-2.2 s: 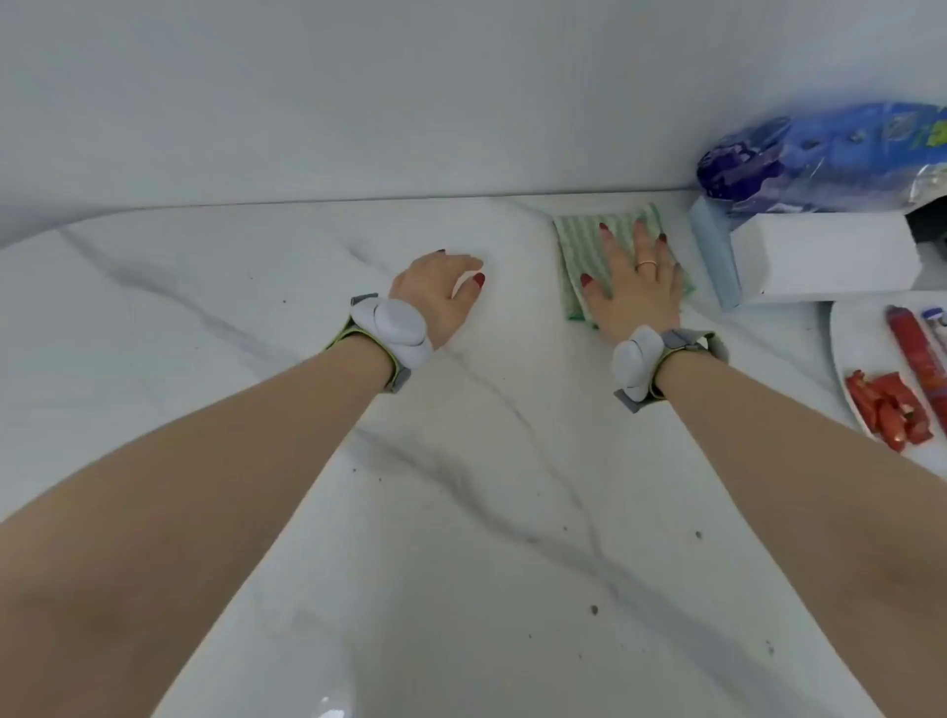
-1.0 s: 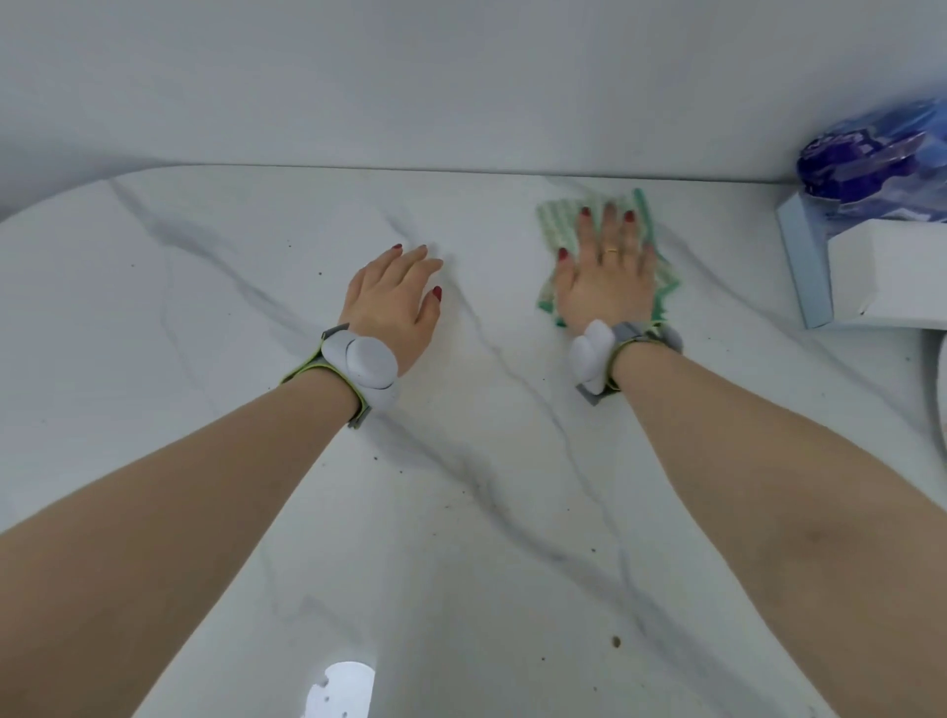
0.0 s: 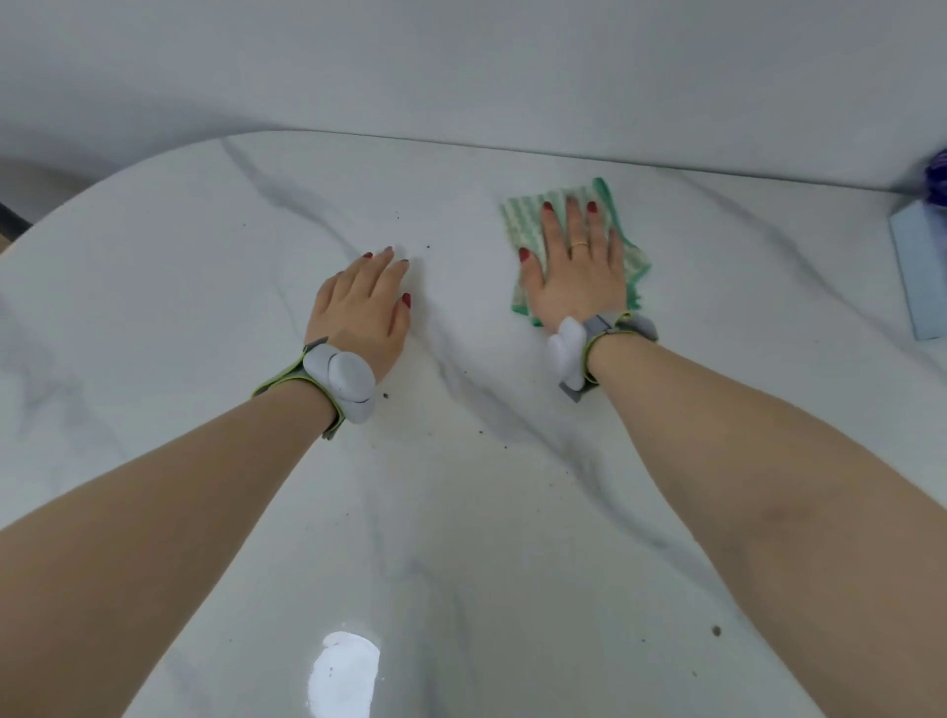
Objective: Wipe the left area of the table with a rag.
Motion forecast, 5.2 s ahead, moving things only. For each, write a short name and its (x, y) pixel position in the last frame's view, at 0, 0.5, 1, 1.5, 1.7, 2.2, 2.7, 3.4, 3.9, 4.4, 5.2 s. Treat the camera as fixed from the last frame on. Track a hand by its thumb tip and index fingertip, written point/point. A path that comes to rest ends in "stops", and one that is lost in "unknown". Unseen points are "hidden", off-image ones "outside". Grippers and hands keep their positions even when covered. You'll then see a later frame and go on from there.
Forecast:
green and white striped rag: (573, 252) (450, 281) (546, 272) (428, 221) (373, 239) (510, 224) (409, 189) (388, 192) (201, 192) (287, 184) (74, 317)
left hand: (399, 294)/(399, 257) (300, 301)/(301, 259) (295, 277)/(300, 240) (269, 255)/(289, 231) (257, 262)/(281, 243) (271, 240)/(296, 222) (223, 241)/(246, 225) (134, 263)/(139, 236) (73, 278)/(66, 244) (36, 306)/(37, 275) outside
right hand: (530, 252)/(552, 205) (402, 272)/(441, 230) (515, 256)/(558, 226) (385, 214)/(418, 173) (334, 243)/(350, 193) (472, 220)/(498, 178) (368, 183)/(399, 142) (350, 188)/(383, 150) (161, 200)/(166, 152) (251, 185)/(267, 141) (32, 343)/(17, 292)

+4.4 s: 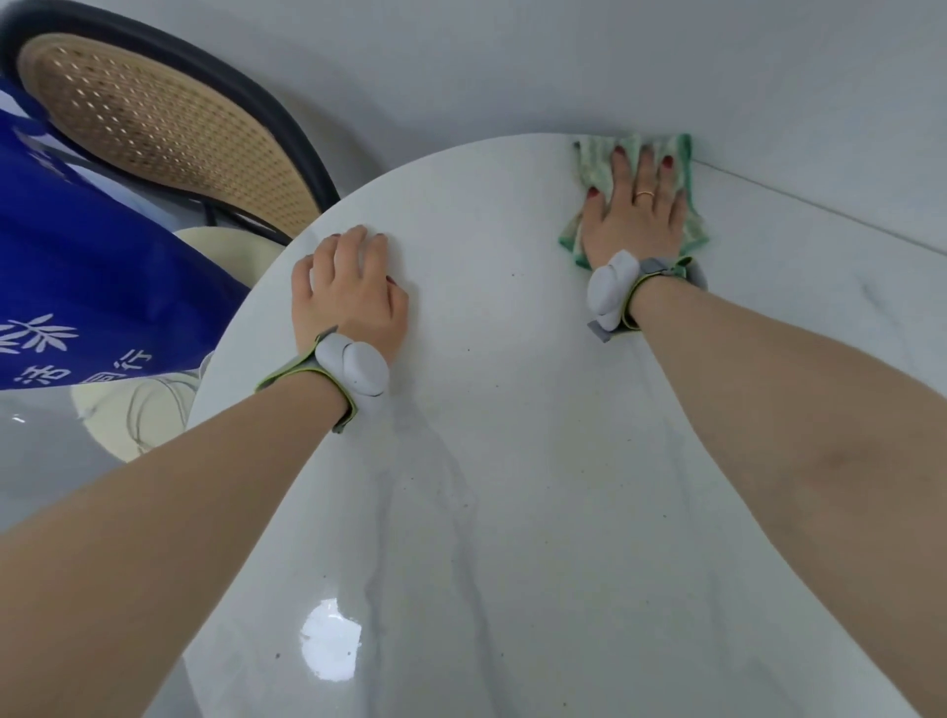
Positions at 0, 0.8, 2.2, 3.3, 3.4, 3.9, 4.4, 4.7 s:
green and white striped rag: (633, 201) (407, 300) (671, 306) (810, 436) (776, 423) (905, 456) outside outside
left hand: (380, 281)/(372, 242) (326, 321)/(310, 280) (558, 331)/(563, 281) (640, 391)/(640, 348) (652, 398)/(653, 352) (760, 434)/(755, 388) (856, 473)/(853, 424) (861, 502)/(853, 455)
right hand: (597, 194)/(625, 148) (366, 320)/(358, 259) (613, 281)/(653, 230) (766, 401)/(830, 370) (731, 391)/(782, 348) (854, 421)/(893, 374) outside outside

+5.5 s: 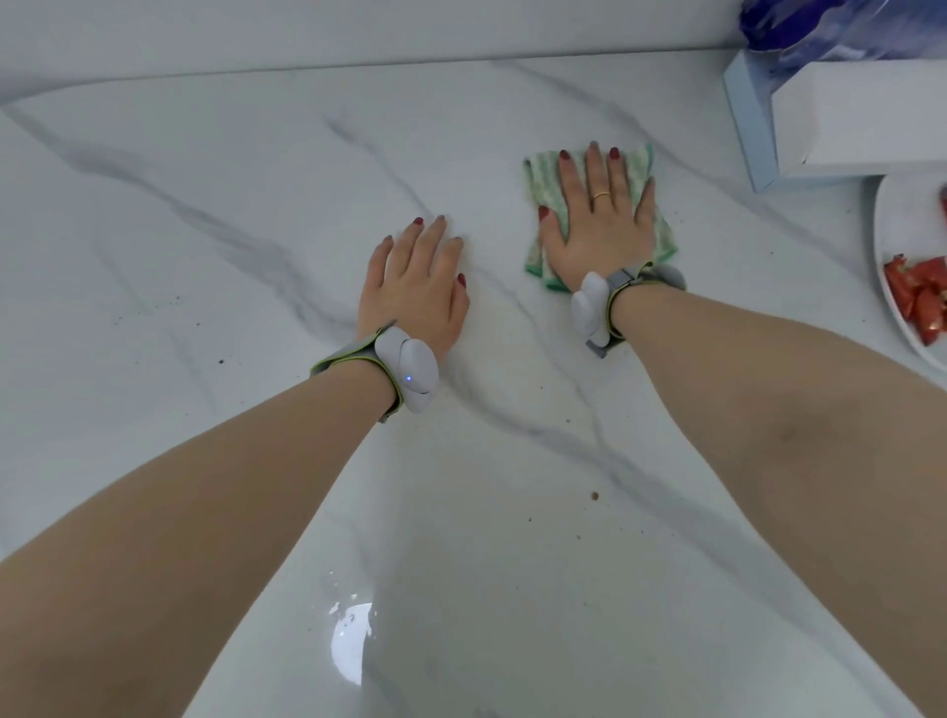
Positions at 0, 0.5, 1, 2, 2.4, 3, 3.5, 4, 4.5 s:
green and white striped rag: (596, 216) (663, 208) (645, 225) (680, 186) (668, 294) (431, 300) (484, 313) (320, 298) (257, 309)
left hand: (453, 275)/(447, 244) (494, 257)/(486, 226) (514, 249)/(504, 219) (520, 258)/(515, 230) (445, 319)/(433, 288) (282, 367)/(269, 322) (221, 383)/(204, 334) (111, 377)/(120, 341) outside/(7, 346)
right hand: (551, 211)/(570, 154) (622, 198)/(654, 148) (602, 213)/(632, 163) (640, 173)/(672, 124) (624, 279)/(654, 229) (375, 299)/(402, 241) (438, 308)/(463, 250) (271, 295)/(301, 237) (213, 303)/(234, 243)

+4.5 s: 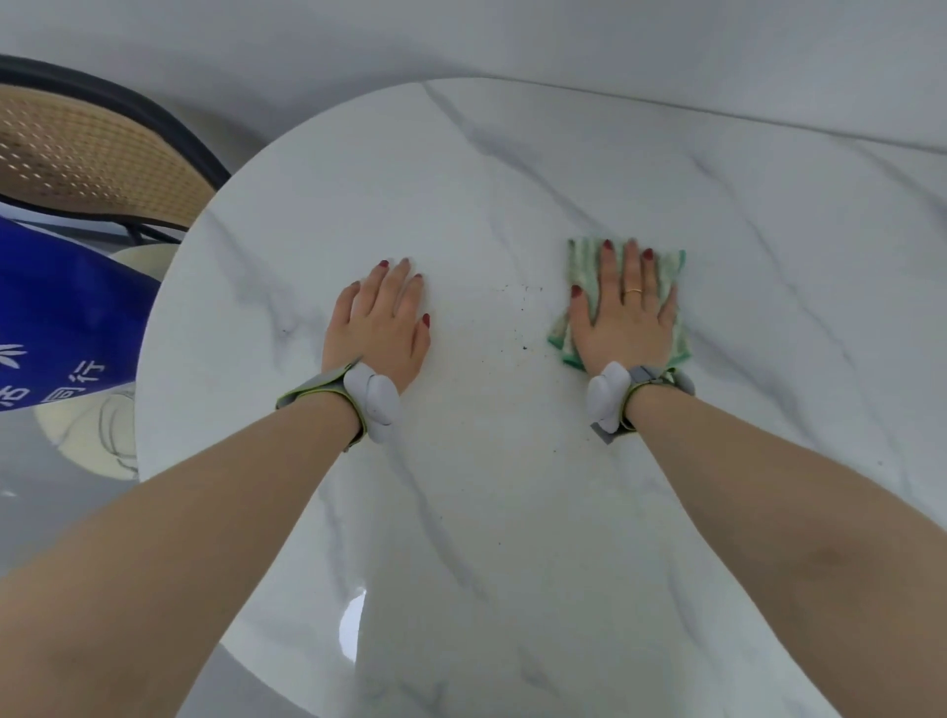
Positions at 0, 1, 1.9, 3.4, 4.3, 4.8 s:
green and white striped rag: (621, 303) (425, 266) (326, 274) (238, 367) (472, 384) (449, 369)
left hand: (420, 316)/(407, 287) (306, 307)/(294, 273) (203, 332)/(177, 297) (137, 408)/(125, 372) (284, 397)/(275, 348) (344, 392)/(343, 350)
right hand: (584, 290)/(615, 244) (383, 265)/(396, 210) (280, 273)/(293, 216) (193, 390)/(183, 333) (424, 377)/(464, 324) (403, 368)/(421, 311)

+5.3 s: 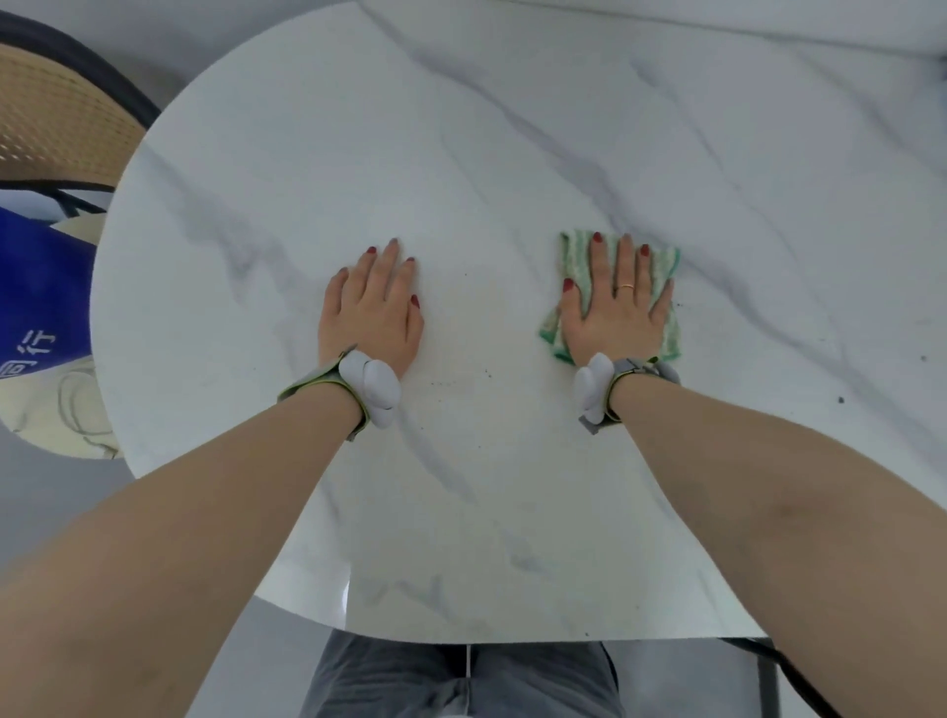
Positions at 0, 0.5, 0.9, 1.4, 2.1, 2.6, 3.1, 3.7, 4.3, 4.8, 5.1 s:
green and white striped rag: (614, 298) (562, 321) (464, 308) (539, 289) (779, 339) (705, 334) (828, 334) (807, 374) (880, 389) (837, 420) (738, 411)
left hand: (409, 296)/(401, 263) (373, 310)/(364, 279) (358, 319)/(352, 288) (419, 324)/(411, 283) (607, 342)/(587, 303) (649, 350)/(620, 310) (720, 343)/(689, 309) (732, 386)/(693, 342) (723, 400)/(716, 361) (742, 426)/(702, 378) (677, 439)/(642, 397)
right hand: (574, 285)/(603, 239) (543, 300)/(562, 258) (419, 290)/(432, 238) (496, 278)/(510, 231) (735, 316)/(760, 276) (663, 324)/(673, 276) (790, 317)/(805, 274) (765, 359)/(786, 312) (843, 372)/(869, 329) (805, 406)/(817, 360) (705, 405)/(712, 352)

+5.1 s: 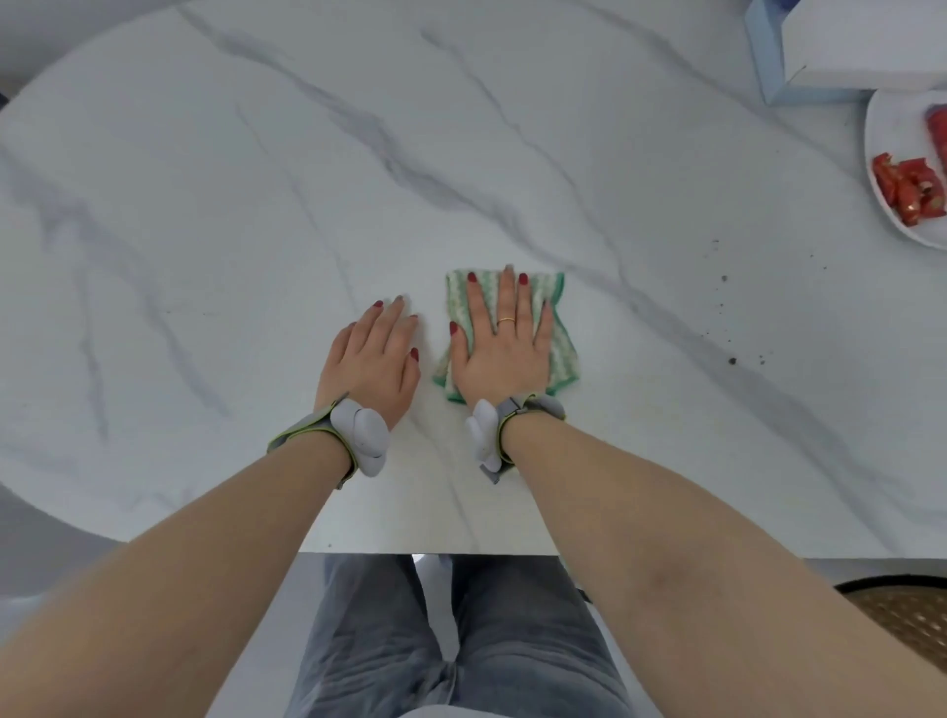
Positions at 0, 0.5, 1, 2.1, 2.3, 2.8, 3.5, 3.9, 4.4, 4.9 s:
green and white striped rag: (506, 333) (526, 341) (402, 329) (286, 327) (244, 317) (215, 321) (88, 301) (138, 302) (53, 287) (0, 372)
left hand: (412, 350)/(408, 322) (349, 346)/(355, 316) (258, 322)/(272, 295) (82, 346)/(106, 310) (60, 346)/(79, 313) (31, 359)/(47, 327) outside outside outside outside
right hand: (461, 324)/(480, 277) (484, 328)/(509, 282) (357, 316)/(388, 279) (241, 315)/(278, 273) (195, 306)/(231, 266) (167, 314)/(198, 270) (38, 304)/(51, 255) (95, 293)/(138, 252) (1, 296)/(2, 246) outside

